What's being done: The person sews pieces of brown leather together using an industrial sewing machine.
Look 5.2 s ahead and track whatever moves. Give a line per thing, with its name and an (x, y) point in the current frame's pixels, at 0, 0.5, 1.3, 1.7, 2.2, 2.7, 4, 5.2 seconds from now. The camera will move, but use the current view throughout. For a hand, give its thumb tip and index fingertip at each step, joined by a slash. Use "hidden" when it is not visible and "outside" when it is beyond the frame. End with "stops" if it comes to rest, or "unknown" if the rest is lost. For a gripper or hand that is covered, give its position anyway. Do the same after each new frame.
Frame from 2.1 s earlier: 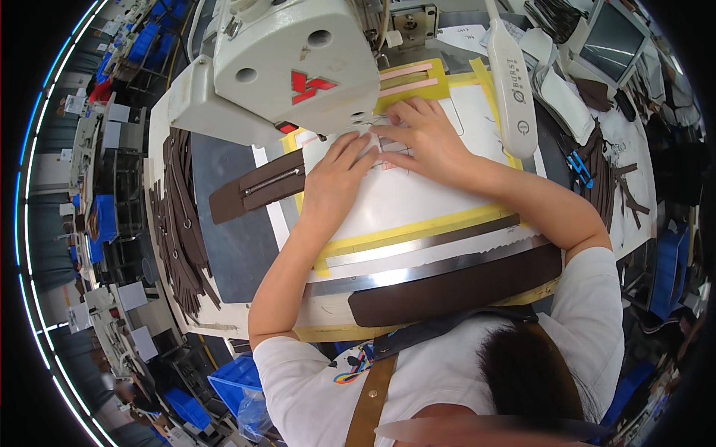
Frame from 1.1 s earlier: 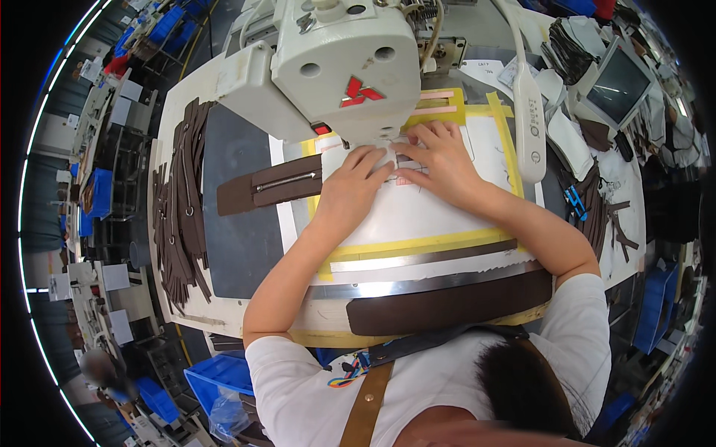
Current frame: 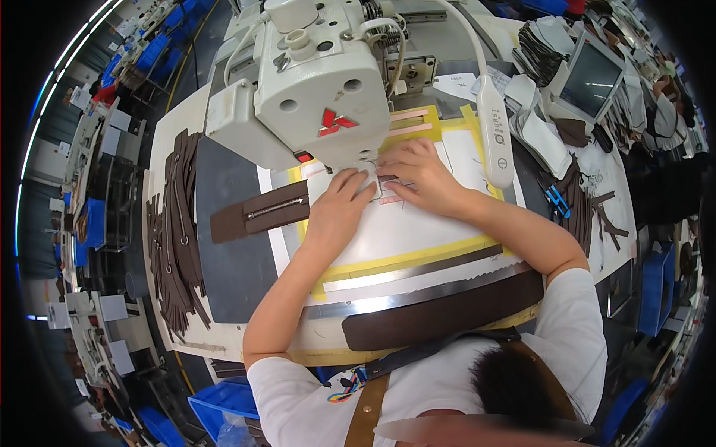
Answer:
brown leather strip with zipper: (275, 208) (277, 206) (276, 207) (277, 208) (275, 208) (276, 205) (271, 179) (276, 206)
small brown leather piece with white backing: (343, 183) (344, 183) (342, 184) (343, 183) (344, 184) (343, 181) (340, 160) (343, 180)
left hand: (357, 204)/(373, 187) (356, 203)/(374, 184) (356, 203)/(373, 185) (357, 203)/(373, 185) (359, 199)/(362, 191) (358, 196)/(361, 187) (340, 166)/(340, 157) (349, 197)/(359, 183)
right hand: (393, 186)/(384, 175) (393, 186)/(386, 179) (387, 193)/(378, 170) (387, 195)/(380, 171) (388, 195)/(380, 171) (386, 193)/(378, 169) (376, 160)/(368, 137) (384, 187)/(376, 168)

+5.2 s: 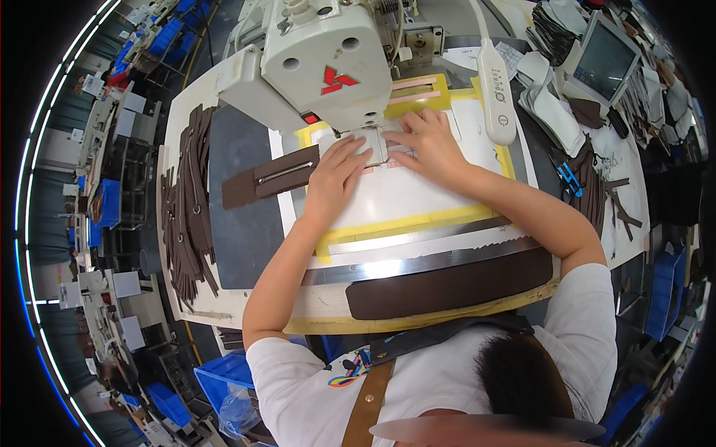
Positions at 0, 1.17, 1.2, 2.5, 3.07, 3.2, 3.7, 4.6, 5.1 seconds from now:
small brown leather piece with white backing: (354, 149) (369, 135) (375, 136) (406, 140) stops
left hand: (359, 165)/(369, 152) (382, 165)/(372, 149) (387, 171)/(377, 151) (368, 172)/(377, 155) (364, 174)/(380, 153) (366, 174)/(378, 154) (365, 174)/(380, 156) (339, 169)/(362, 154) (359, 175)/(383, 156)
right hand: (395, 156)/(386, 137) (377, 152)/(386, 144) (374, 152)/(387, 143) (421, 144)/(437, 138) (423, 145)/(444, 140) stops

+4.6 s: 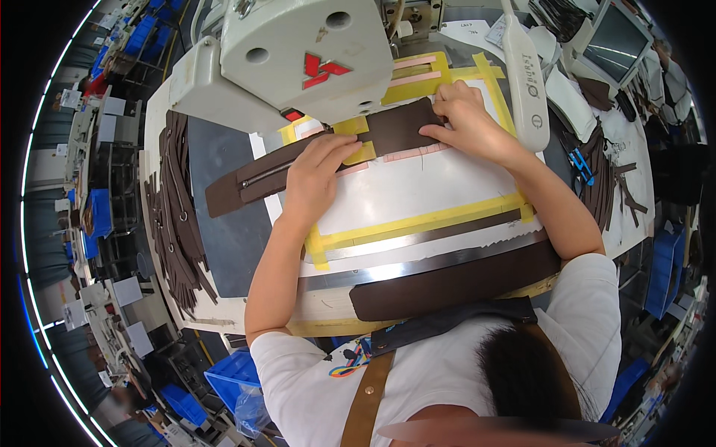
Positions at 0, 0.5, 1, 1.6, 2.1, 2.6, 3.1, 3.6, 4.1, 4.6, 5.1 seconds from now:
left hand: (330, 162)/(355, 144) (353, 166)/(378, 144) (372, 167)/(380, 141) (366, 163)/(377, 142) (355, 163)/(371, 148) (354, 165)/(376, 147) (361, 166)/(378, 144) (360, 165)/(377, 143) (358, 165)/(378, 143) stops
right hand: (427, 132)/(450, 125) (427, 130)/(445, 122) (428, 134)/(448, 124) (432, 129)/(453, 123) (433, 128)/(456, 123) (433, 127)/(454, 123) (433, 127)/(456, 123) (434, 130)/(455, 123) (436, 130)/(459, 125) (436, 131)/(457, 127) (397, 160)/(382, 139)

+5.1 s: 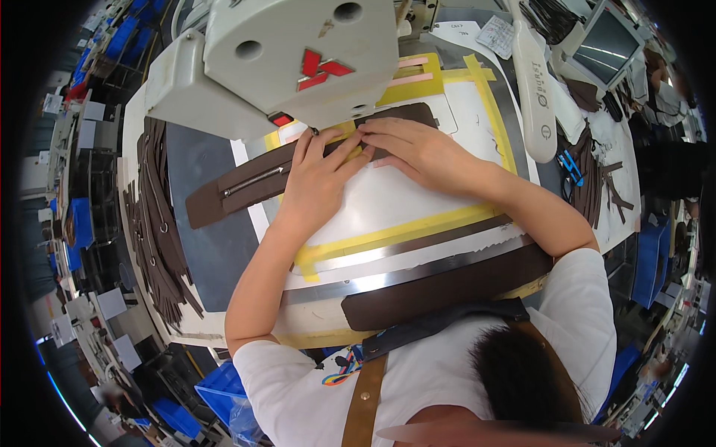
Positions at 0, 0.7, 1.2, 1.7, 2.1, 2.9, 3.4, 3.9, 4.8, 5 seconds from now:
left hand: (339, 169)/(365, 148) (348, 165)/(363, 135) (347, 168)/(361, 146) (346, 173)/(363, 152) (353, 173)/(364, 157) (360, 175)/(363, 157) (361, 179)/(368, 153) stops
right hand: (385, 165)/(369, 143) (389, 164)/(376, 135) (397, 164)/(375, 147) (399, 164)/(377, 150) (404, 161)/(377, 146) (391, 162)/(368, 139) (438, 172)/(416, 147) (447, 134)/(422, 122) (429, 114)/(441, 100) (419, 126)/(441, 119)

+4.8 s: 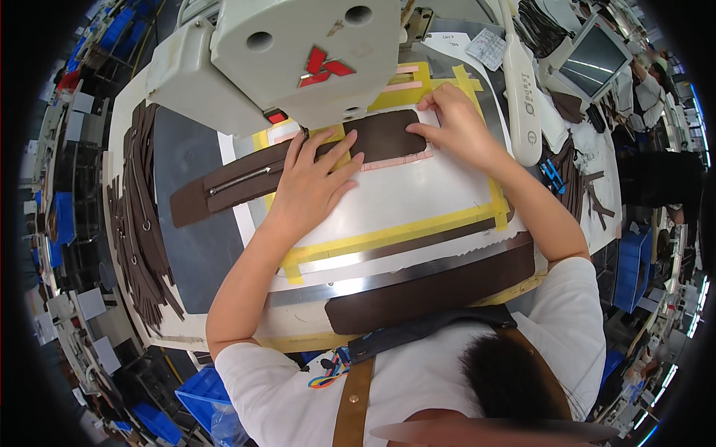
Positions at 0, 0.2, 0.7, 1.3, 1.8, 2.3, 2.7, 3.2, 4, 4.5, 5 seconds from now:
left hand: (350, 184)/(360, 159) (351, 184)/(360, 158) (349, 179)/(357, 152) (347, 182)/(355, 156) (342, 182)/(353, 160) (350, 182)/(355, 162) (348, 181)/(357, 161) (336, 170)/(344, 159) (333, 179)/(355, 165) (334, 175)/(354, 162) (350, 168)/(348, 148)
right hand: (417, 122)/(428, 108) (406, 133)/(428, 127) (408, 127)/(429, 128) (413, 138)/(434, 135) (419, 140)/(436, 137) (379, 162)/(358, 142) (381, 160)/(358, 141) (391, 161)/(362, 152) (399, 160)/(365, 156) stops

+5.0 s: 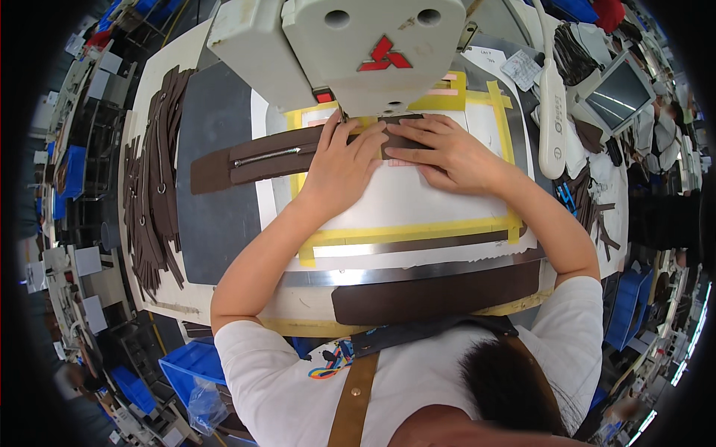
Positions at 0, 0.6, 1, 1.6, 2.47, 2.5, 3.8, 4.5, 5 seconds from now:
brown leather strip with zipper: (274, 155) (274, 155) (273, 154) (267, 157) (266, 147) (265, 145) (267, 119) (276, 135) (274, 135)
small brown leather piece with white backing: (414, 135) (414, 135) (413, 134) (413, 135) (411, 124) (410, 123) (417, 97) (421, 116) (421, 115)
left hand: (377, 162)/(378, 142) (373, 159)/(374, 139) (371, 169)/(383, 159) (350, 151)/(349, 137) (337, 143)/(344, 128) (336, 143)/(343, 128) (331, 139)/(333, 118) (326, 133)/(327, 129) (328, 135)/(329, 125)
right hand: (425, 165)/(395, 152) (427, 166)/(396, 154) (423, 165)/(396, 155) (429, 165)/(398, 155) (425, 153)/(396, 142) (425, 152)/(396, 141) (423, 122)/(396, 110) (431, 143)/(407, 131) (437, 85)/(429, 67)

